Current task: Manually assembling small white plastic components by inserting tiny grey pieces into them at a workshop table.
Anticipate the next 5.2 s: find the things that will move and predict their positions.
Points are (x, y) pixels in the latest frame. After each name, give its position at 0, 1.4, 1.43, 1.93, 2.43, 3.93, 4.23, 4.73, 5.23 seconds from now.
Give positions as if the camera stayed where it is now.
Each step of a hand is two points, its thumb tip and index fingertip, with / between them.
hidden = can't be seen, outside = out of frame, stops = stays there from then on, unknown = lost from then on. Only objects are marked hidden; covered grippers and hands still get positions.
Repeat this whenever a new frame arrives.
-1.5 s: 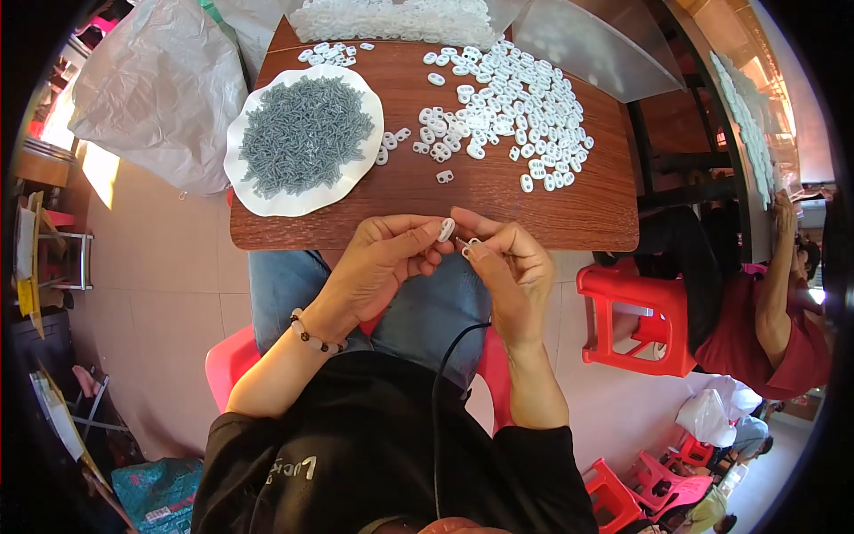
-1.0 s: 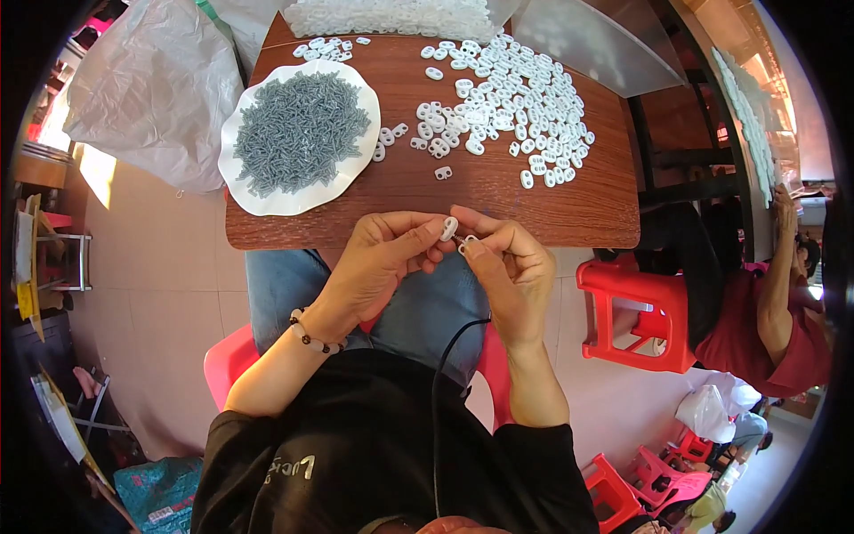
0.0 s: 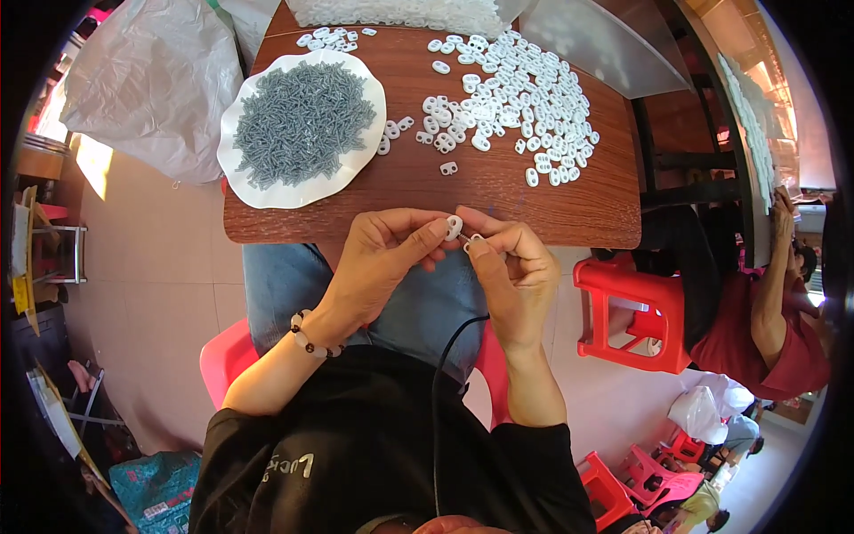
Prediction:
white oval plastic housing: (454, 227) (474, 250) (475, 250) (472, 244) (471, 250) (482, 275) (491, 276) (494, 275) (487, 239)
small white plastic insert: (474, 243) (480, 260) (480, 260) (478, 255) (478, 263) (486, 284) (494, 284) (496, 284) hidden
left hand: (444, 227)/(456, 221) (465, 242)/(469, 261) (465, 242)/(470, 260) (460, 244)/(469, 256) (466, 252)/(474, 259) (470, 283)/(474, 299) (474, 286)/(476, 306) (476, 282)/(487, 296) (475, 245)/(493, 245)
right hand: (478, 245)/(477, 250) (483, 272)/(463, 221) (483, 271)/(463, 221) (475, 263)/(465, 219) (479, 273)/(465, 214) (488, 303)/(457, 252) (501, 297)/(466, 259) (503, 296)/(467, 261) (513, 252)/(468, 211)

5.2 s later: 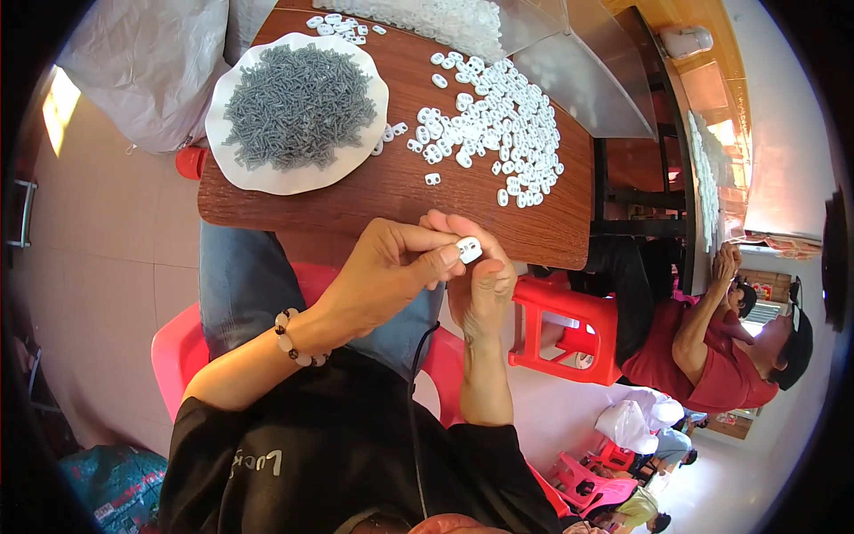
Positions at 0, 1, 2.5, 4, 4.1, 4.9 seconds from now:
white oval plastic housing: (468, 250) (456, 233) hidden hidden hidden hidden
left hand: (461, 254)/(471, 255) (446, 236)/(455, 241) (422, 214)/(434, 229) (427, 211)/(437, 225) (427, 211)/(437, 225) (425, 187)/(433, 193)
right hand: (493, 263)/(451, 221) (473, 241)/(451, 210) (580, 109)/(581, 107) (491, 149)/(498, 145) (491, 149)/(498, 145) (460, 191)/(463, 184)

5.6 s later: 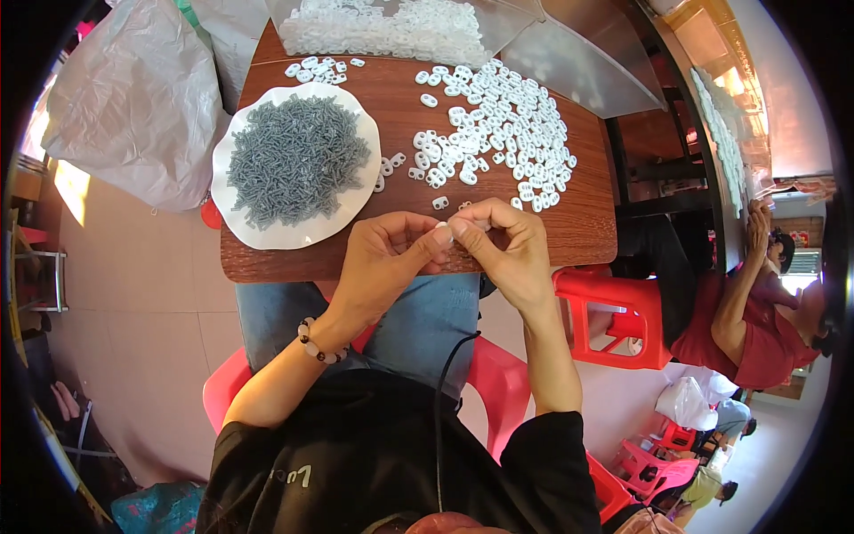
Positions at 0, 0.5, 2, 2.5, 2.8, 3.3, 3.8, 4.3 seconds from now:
white oval plastic housing: (442, 230) (439, 240) (301, 167) (293, 162) (287, 156) (360, 218) (427, 247) (422, 248)
small white plastic insert: (451, 231) (461, 246) (472, 240) (469, 237) (461, 234) (456, 238) (482, 250) (473, 250)
tiny grey spring: hidden hidden hidden hidden hidden (404, 220) (471, 248) (464, 248)
left hand: (443, 230)/(447, 233) (436, 236)/(441, 227) (330, 170)/(308, 173) (313, 164)/(307, 159) (310, 156)/(308, 156) (391, 216)/(393, 221) (467, 246)/(470, 251) (460, 247)/(463, 251)
right hand: (456, 227)/(456, 228) (472, 238)/(465, 235) (473, 246)/(473, 245) (472, 243)/(471, 243) (464, 240)/(462, 241) (466, 235)/(459, 239) (495, 249)/(489, 255) (483, 251)/(479, 256)

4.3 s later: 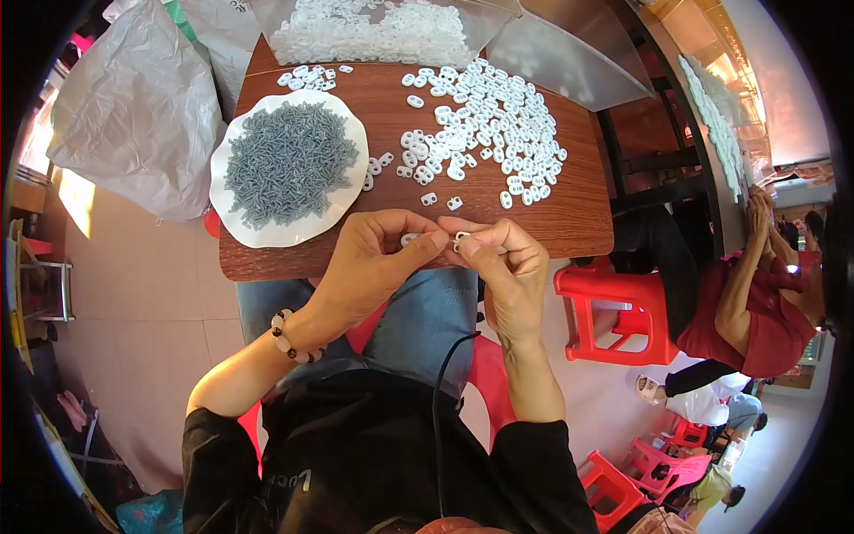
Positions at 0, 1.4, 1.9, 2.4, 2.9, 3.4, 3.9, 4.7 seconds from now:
white oval plastic housing: (410, 240) (392, 244) (400, 247) (407, 250) (431, 249) stops
small white plastic insert: (460, 242) (433, 243) (442, 237) (454, 238) (476, 242) (462, 251) stops
left hand: (446, 237)/(450, 242) (419, 246)/(421, 245) (406, 232)/(411, 233) (404, 231)/(418, 235) (429, 243)/(434, 224) (426, 244)/(441, 230) (421, 248)/(436, 230) (419, 250)/(430, 232)
right hand: (470, 242)/(467, 247) (444, 246)/(441, 252) (450, 244)/(445, 245) (461, 243)/(450, 248) (487, 244)/(474, 244) (474, 250)/(467, 254) (475, 250)/(467, 256) (482, 250)/(476, 255)

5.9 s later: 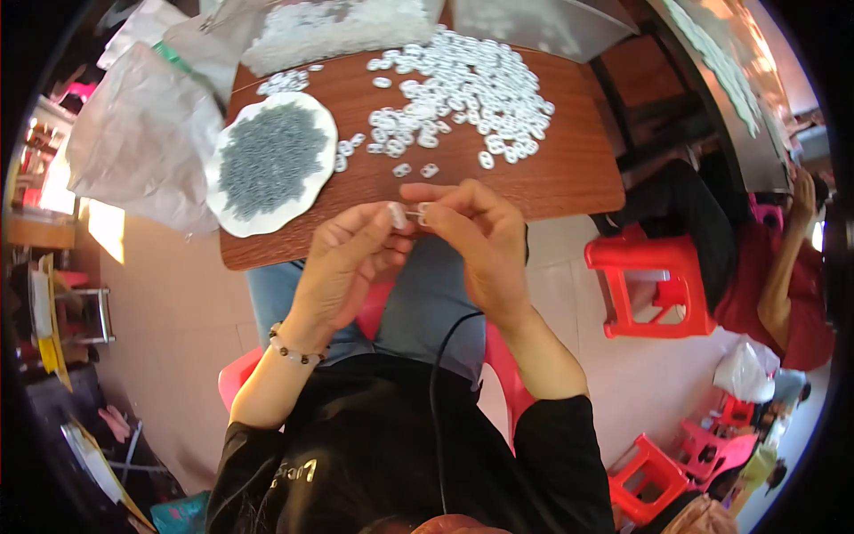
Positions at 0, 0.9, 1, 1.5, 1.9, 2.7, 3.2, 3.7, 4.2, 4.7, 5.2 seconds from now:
white oval plastic housing: (396, 215) (393, 218) (393, 218) (387, 225) (384, 229) (391, 232) (392, 240) (391, 245) (390, 248) (385, 260) (388, 262)
small white plastic insert: (424, 214) (415, 217) (415, 217) (405, 223) (403, 227) (400, 228) (401, 243) (400, 246) (398, 252) hidden hidden
tiny grey spring: (412, 214) (405, 219) (404, 219) (396, 225) (395, 229) hidden hidden hidden hidden hidden hidden
left hand: (376, 211)/(397, 208) (377, 219)/(395, 214) (377, 219)/(394, 215) (376, 226)/(390, 218) (376, 228)/(388, 222) (381, 233)/(395, 227) (382, 241)/(403, 241) (383, 244)/(399, 261) (384, 248)/(398, 261) (378, 258)/(389, 270) (380, 264)/(392, 273)
right hand: (434, 211)/(430, 215) (424, 215)/(423, 218) (424, 215)/(423, 218) (413, 222)/(414, 228) (412, 224)/(410, 229) (406, 229)/(408, 231) (399, 252)/(377, 210) (401, 258)/(374, 223) (389, 268)/(372, 230) (381, 282)/(368, 243) (381, 285)/(369, 248)

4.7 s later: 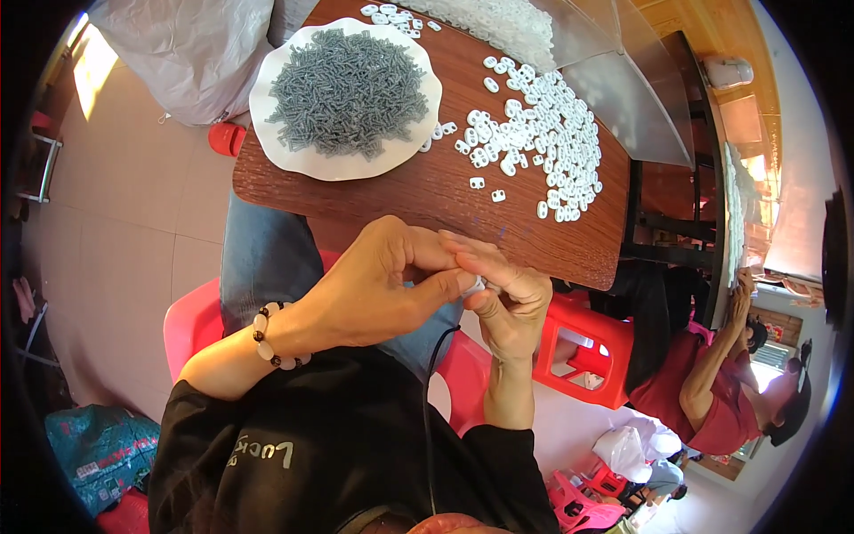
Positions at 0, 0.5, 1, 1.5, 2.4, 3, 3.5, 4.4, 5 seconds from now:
white oval plastic housing: (474, 283) (473, 286) (473, 281) (471, 287) (472, 247) (468, 243) (466, 240) (656, 137) hidden
left hand: (468, 279)/(468, 292) (468, 285)/(472, 297) (470, 282)/(460, 296) (467, 284)/(461, 306) (468, 239)/(460, 273) (463, 231)/(460, 260) (459, 230)/(460, 257) (439, 202)/(453, 230) (439, 201)/(448, 232)
right hand: (466, 305)/(457, 256) (457, 304)/(456, 261) (468, 302)/(456, 254) (464, 303)/(451, 260) (488, 254)/(460, 213) (497, 248)/(459, 205) (512, 250)/(460, 210) (667, 138)/(659, 129) (667, 109)/(669, 105)

